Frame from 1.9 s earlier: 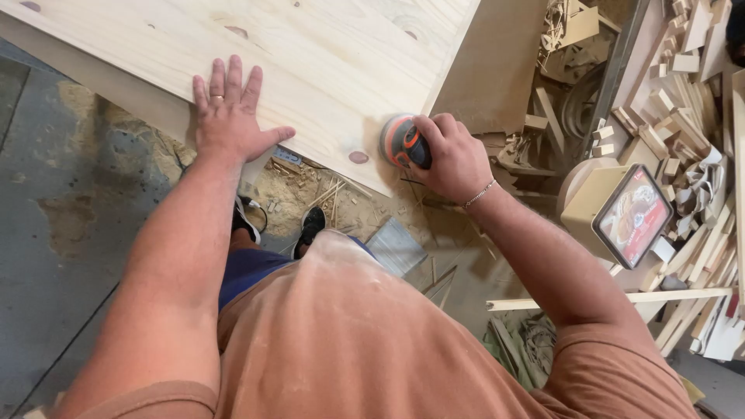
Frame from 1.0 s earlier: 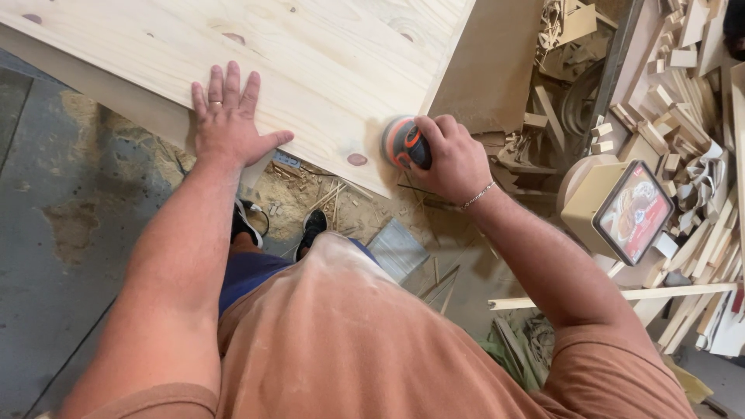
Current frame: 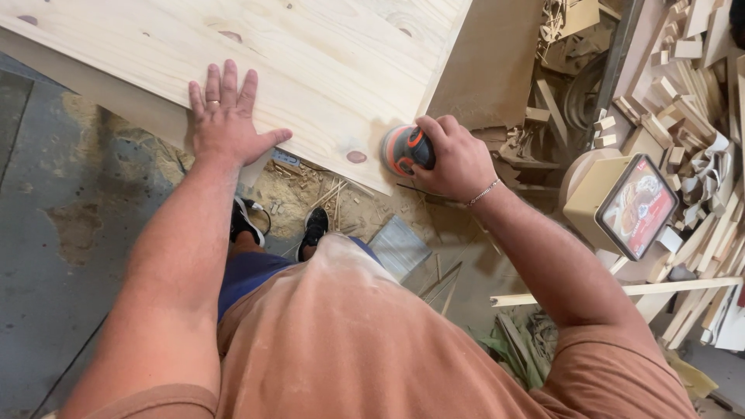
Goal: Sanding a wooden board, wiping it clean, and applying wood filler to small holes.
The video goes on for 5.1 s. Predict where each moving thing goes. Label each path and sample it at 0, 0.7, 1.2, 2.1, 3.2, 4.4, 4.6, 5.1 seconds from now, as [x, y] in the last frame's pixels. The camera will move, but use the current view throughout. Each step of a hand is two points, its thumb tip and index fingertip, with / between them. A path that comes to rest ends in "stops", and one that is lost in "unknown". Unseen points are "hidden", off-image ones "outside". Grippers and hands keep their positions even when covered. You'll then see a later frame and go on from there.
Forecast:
orange and grey orbital sander: [407, 150] [409, 187] [406, 194] [408, 192] [401, 191] [406, 191] [405, 183] [405, 193]
right hand: [414, 168]/[419, 124] [420, 204]/[414, 167] [418, 209]/[410, 175] [409, 208]/[412, 173] [410, 208]/[405, 171] [412, 206]/[408, 167] [409, 200]/[411, 163] [408, 208]/[407, 167]

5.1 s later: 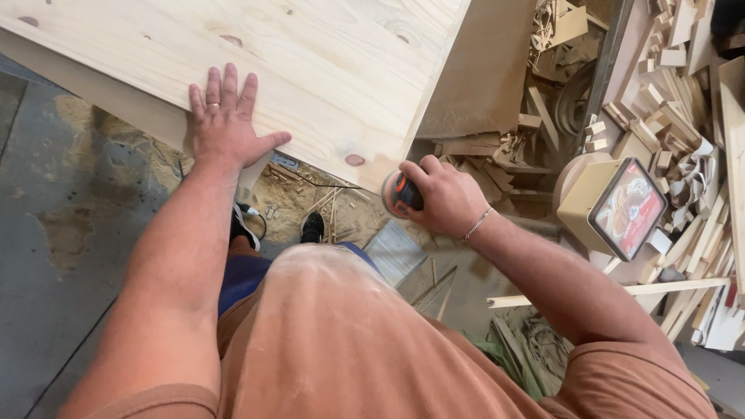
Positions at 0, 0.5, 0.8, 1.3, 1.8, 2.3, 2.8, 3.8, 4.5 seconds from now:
orange and grey orbital sander: [402, 194] [399, 195] [412, 162] [391, 177] [374, 166] [361, 171] [358, 162] [396, 154] [398, 137]
right hand: [405, 209]/[403, 169] [410, 213]/[403, 175] [414, 179]/[425, 137] [393, 194]/[400, 157] [370, 180]/[386, 142] [355, 185]/[367, 153] [358, 180]/[362, 135] [393, 165]/[409, 125] [397, 151]/[413, 105]

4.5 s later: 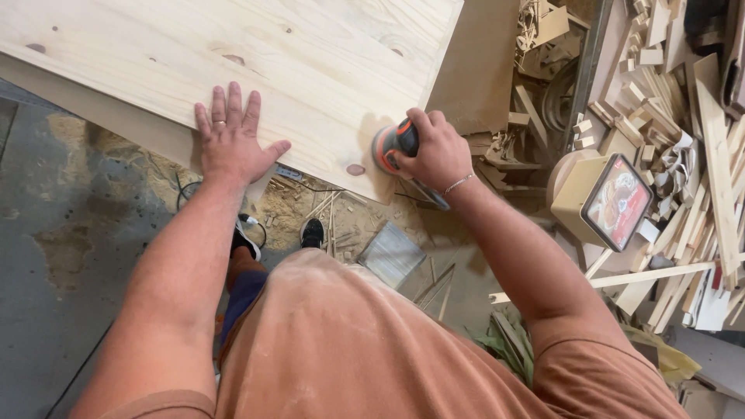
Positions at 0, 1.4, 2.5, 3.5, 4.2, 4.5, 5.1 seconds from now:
orange and grey orbital sander: [397, 147] [399, 142] [411, 137] [391, 171] [411, 123] [403, 153] [369, 148]
right hand: [397, 160]/[410, 115] [402, 154]/[412, 109] [411, 147]/[427, 105] [394, 187]/[403, 145] [410, 131]/[425, 88] [402, 166]/[415, 123] [375, 163]/[377, 115]

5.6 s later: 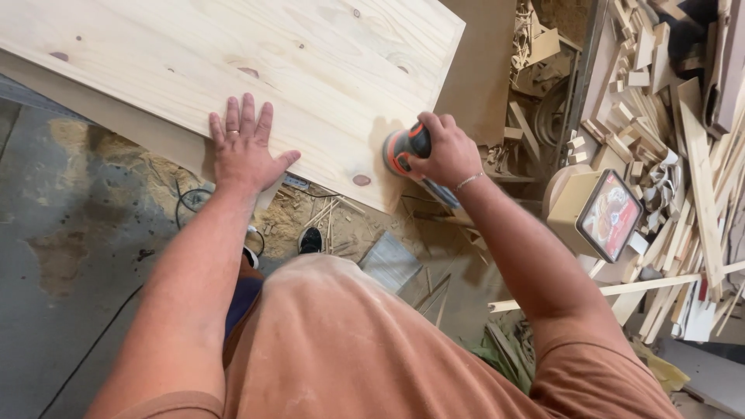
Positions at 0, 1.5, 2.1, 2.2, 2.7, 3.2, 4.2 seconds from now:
orange and grey orbital sander: [409, 149] [283, 66] [364, 129] [362, 140] [406, 92] [431, 34] [345, 69]
left hand: [300, 153]/[268, 107] [106, 46]/[53, 6] [34, 22]/outside [55, 26]/outside [255, 103]/[234, 51] [253, 97]/[238, 41] outside
right hand: [410, 163]/[421, 121] [280, 67]/[298, 22] [359, 126]/[390, 99] [357, 140]/[388, 113] [405, 81]/[435, 65] [431, 25]/[457, 0] [336, 53]/[380, 57]

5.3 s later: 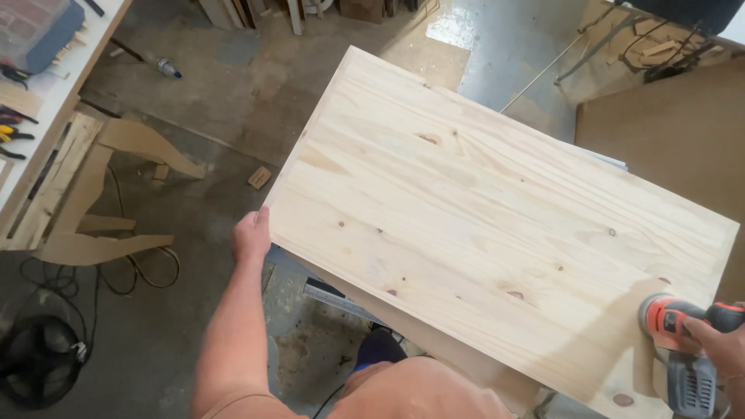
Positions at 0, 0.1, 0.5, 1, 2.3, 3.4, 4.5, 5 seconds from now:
orange and grey orbital sander: [681, 329] [679, 335] [634, 366] [550, 304] [538, 156] [361, 79] [403, 94] [519, 136]
light pine wooden board: [477, 227] [477, 227] [467, 233] [441, 223] stops
left hand: [264, 207]/[264, 229] [262, 214]/[264, 231] [249, 238]/[253, 246] [305, 224]/[277, 196] [329, 196]/[306, 162] [328, 196]/[305, 161] [329, 195]/[306, 161] [329, 190]/[305, 156]
right hand: [690, 318]/[723, 309] [689, 328]/[724, 315] [632, 363]/[678, 351] [541, 311]/[576, 281] [542, 136]/[568, 114] [357, 63]/[368, 33] [401, 79]/[419, 51] [532, 123]/[546, 105]

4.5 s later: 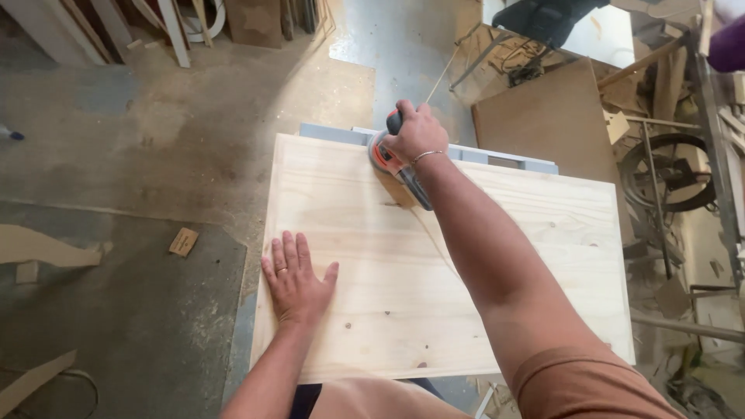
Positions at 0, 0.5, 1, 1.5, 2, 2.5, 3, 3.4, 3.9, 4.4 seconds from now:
orange and grey orbital sander: [391, 151] [496, 171] [566, 187] [616, 199] [612, 208] [545, 197] [462, 196] [424, 236] [474, 299] [543, 305]
left hand: [337, 267]/[301, 237] [339, 263]/[301, 233] [353, 252]/[305, 231] [344, 256]/[308, 232] [358, 253]/[318, 225] [362, 260]/[328, 227] [360, 259]/[328, 225] [361, 257]/[328, 224] [365, 259]/[328, 221] [348, 294]/[318, 252]
right hand: [389, 139]/[398, 110] [506, 160]/[510, 142] [578, 174]/[586, 160] [633, 185]/[643, 173] [628, 193]/[641, 182] [552, 183]/[567, 164] [464, 188]/[475, 161] [423, 241]/[432, 202] [468, 306]/[487, 270] [542, 307]/[569, 277]

